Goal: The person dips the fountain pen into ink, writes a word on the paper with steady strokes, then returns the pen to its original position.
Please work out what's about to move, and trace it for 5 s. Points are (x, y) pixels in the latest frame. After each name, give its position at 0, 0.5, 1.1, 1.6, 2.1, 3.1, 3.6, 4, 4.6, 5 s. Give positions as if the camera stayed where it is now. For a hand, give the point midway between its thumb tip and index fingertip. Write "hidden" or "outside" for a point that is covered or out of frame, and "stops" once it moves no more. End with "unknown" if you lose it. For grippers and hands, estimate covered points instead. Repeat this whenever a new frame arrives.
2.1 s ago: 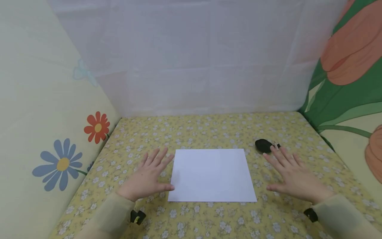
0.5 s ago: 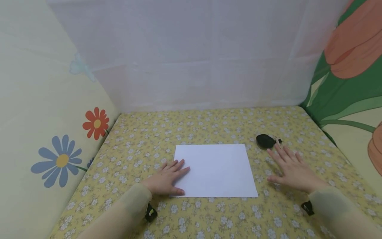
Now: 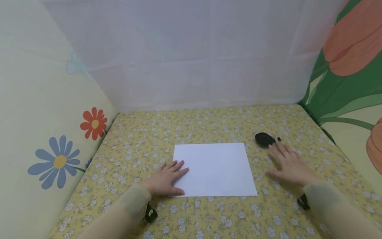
beige fountain pen: (276, 140) (276, 140) (276, 140) (278, 144) (277, 143) (279, 142) (276, 143) (271, 142) stops
right hand: (261, 157) (265, 148) (272, 146) (271, 152) (273, 154) (273, 154) (271, 150) (266, 150) stops

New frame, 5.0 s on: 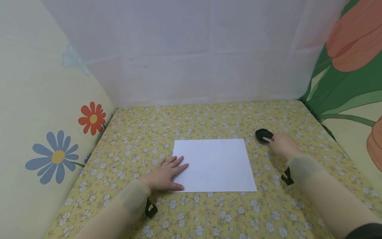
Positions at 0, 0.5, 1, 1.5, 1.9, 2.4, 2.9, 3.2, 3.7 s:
right hand: (264, 145) (265, 144) (265, 143) (268, 143) (267, 139) stops

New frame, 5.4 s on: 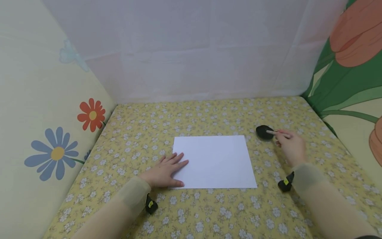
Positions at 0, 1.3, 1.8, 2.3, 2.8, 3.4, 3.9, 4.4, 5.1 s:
beige fountain pen: (276, 133) (245, 138) (221, 145) (214, 152) (213, 153) (214, 153) (217, 153) (223, 153) (225, 149)
right hand: (270, 131) (235, 136) (214, 145) (206, 151) (205, 152) (206, 154) (210, 154) (216, 153) (217, 150)

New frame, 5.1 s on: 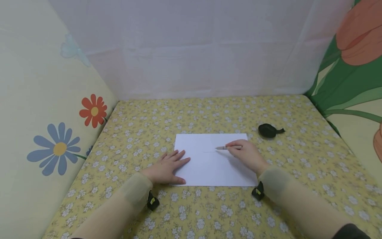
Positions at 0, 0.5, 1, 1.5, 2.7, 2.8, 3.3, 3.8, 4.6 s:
beige fountain pen: (227, 147) (218, 149) (218, 149) (216, 157) (215, 159) (218, 157) (222, 154) (219, 153) (221, 158)
right hand: (219, 149) (211, 149) (209, 150) (207, 158) (208, 160) (210, 158) (213, 155) (211, 155) (213, 159)

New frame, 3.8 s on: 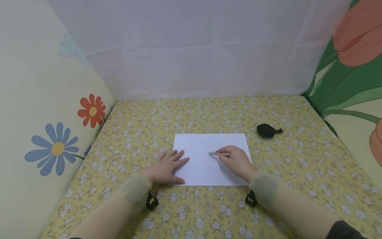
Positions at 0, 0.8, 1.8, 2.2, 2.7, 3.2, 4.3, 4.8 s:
beige fountain pen: (218, 153) (220, 158) (231, 166) (234, 152) (241, 145) (249, 140) (278, 133) (283, 136)
right hand: (210, 155) (212, 159) (223, 168) (227, 152) (235, 143) (245, 138) (271, 134) (276, 137)

